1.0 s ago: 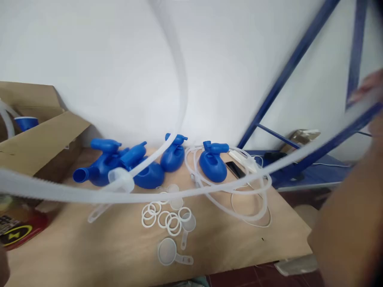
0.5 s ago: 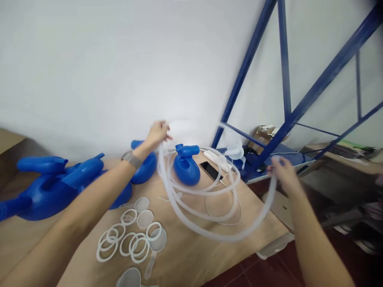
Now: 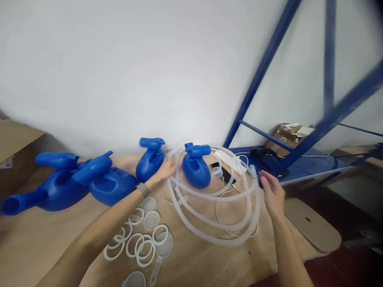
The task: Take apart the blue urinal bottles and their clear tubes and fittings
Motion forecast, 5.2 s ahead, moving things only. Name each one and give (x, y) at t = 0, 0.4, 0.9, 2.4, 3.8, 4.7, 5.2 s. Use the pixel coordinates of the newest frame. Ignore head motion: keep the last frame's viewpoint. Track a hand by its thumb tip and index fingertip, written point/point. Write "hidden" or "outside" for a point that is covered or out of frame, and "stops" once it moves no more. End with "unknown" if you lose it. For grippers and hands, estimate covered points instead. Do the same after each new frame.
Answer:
clear corrugated tube: (221, 242) (237, 246) stops
blue urinal bottle: (196, 171) (196, 171) (196, 171) (196, 171) (196, 171) (180, 155) (146, 181)
blue urinal bottle: (149, 164) (149, 164) (149, 164) (149, 164) (117, 169) stops
blue urinal bottle: (113, 185) (113, 185) (113, 185) (117, 187) (87, 171) (84, 172) (81, 174)
blue urinal bottle: (59, 190) (59, 190) (59, 190) (59, 190) (31, 185) stops
blue funnel attachment: (200, 151) (200, 151) (200, 151) (200, 151) (200, 151) (195, 132) (144, 160)
pile of white rings: (138, 242) (142, 242) (144, 242) (137, 235) (129, 238) stops
translucent cap with tab: (135, 281) (135, 281) (122, 261) (115, 246) stops
translucent cap with tab: (164, 243) (164, 243) (155, 230) (168, 222) stops
translucent cap with tab: (152, 220) (152, 220) (146, 216) (141, 226) (126, 230) stops
left hand: (182, 163)/(179, 156) outside/(140, 232) (128, 283)/(139, 223) (114, 197)/(113, 182) (79, 183)/(72, 172) (78, 184)/(68, 175) (113, 197)/(115, 187)
right hand: (260, 178)/(260, 174) outside/(165, 250) (144, 270)/(138, 230) (145, 258)/(133, 238) (122, 173)/(122, 166) (184, 153)/(192, 146) (150, 171)/(150, 165)

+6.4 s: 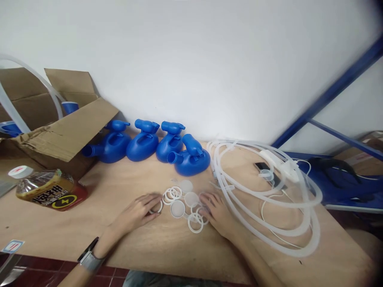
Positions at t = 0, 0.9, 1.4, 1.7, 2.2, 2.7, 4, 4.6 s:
blue urinal bottle: (192, 162) (190, 166) (190, 175) stops
blue funnel attachment: (192, 144) (192, 148) (191, 157) (192, 155) (191, 157) (192, 157) (194, 156) (186, 152)
white sealing ring: (157, 206) (172, 162) hidden hidden hidden hidden (167, 169) hidden
left hand: (158, 212)/(164, 197) (172, 167)/(177, 158) (180, 187)/(187, 171) (173, 194)/(184, 185) (176, 196)/(185, 178) (182, 188)/(186, 174) (187, 164)/(197, 146) (186, 163)/(182, 140)
right hand: (201, 209)/(197, 196) (193, 164)/(197, 148) (190, 174)/(196, 156) (190, 175)/(196, 156) (190, 177)/(196, 157) (190, 177)/(196, 157) (192, 170)/(197, 155) (198, 171)/(203, 151)

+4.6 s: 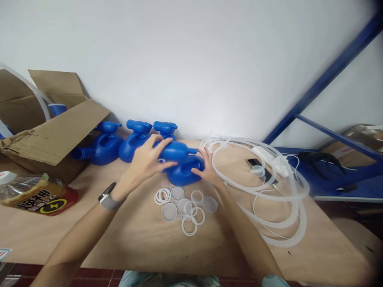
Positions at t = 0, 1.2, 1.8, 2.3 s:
blue funnel attachment: (175, 151) (199, 182) (195, 188) (197, 189)
white sealing ring: (162, 196) (162, 194) (180, 184) (182, 187)
left hand: (176, 162)/(171, 139) (158, 196)/(161, 194) (180, 193)/(178, 181) (178, 190)/(183, 182)
right hand: (189, 169)/(195, 150) (208, 183)/(204, 173) (206, 191)/(200, 177) (207, 188)/(200, 178)

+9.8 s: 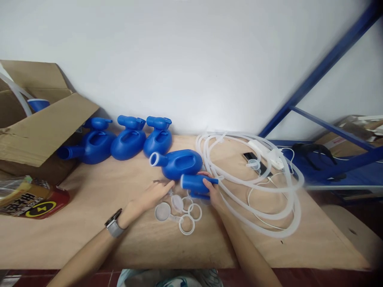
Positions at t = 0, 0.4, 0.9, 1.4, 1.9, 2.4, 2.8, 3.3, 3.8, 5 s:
blue funnel attachment: (197, 183) (189, 186) (193, 185) (189, 187) (188, 185) (182, 186) (182, 185) (182, 185) (182, 185) (178, 189)
white sealing ring: (182, 181) (174, 182) (178, 185) (174, 187) (174, 184) (169, 184) (167, 184) (167, 184) (167, 184) hidden
translucent cap with tab: (177, 202) (167, 190) (173, 197) (139, 149) (153, 157) (156, 159) (155, 160) (158, 162) (164, 160) (162, 188)
left hand: (167, 194)/(173, 187) (160, 180)/(162, 178) (158, 188)/(168, 178) (132, 144)/(135, 139) (154, 159)/(152, 152) (157, 163)/(154, 156) (161, 165)/(158, 154) (156, 167)/(164, 160) (170, 166)/(172, 149) (167, 189)/(168, 179)
right hand: (203, 178)/(198, 174) (190, 194)/(191, 176) (199, 183)/(205, 165) (197, 180)/(202, 165) (194, 180)/(194, 173) (188, 181)/(190, 169) (183, 166)/(186, 148) (182, 168)/(185, 149) (181, 172)/(182, 152) (182, 204)/(178, 181)

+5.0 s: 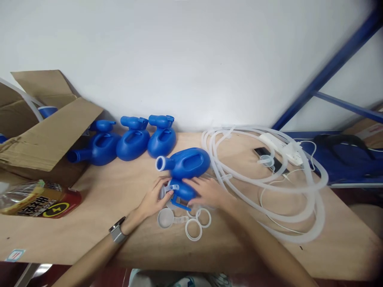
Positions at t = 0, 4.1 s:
translucent cap with tab: (166, 190) (175, 194)
left hand: (171, 190)/(172, 180) (190, 191)/(188, 187)

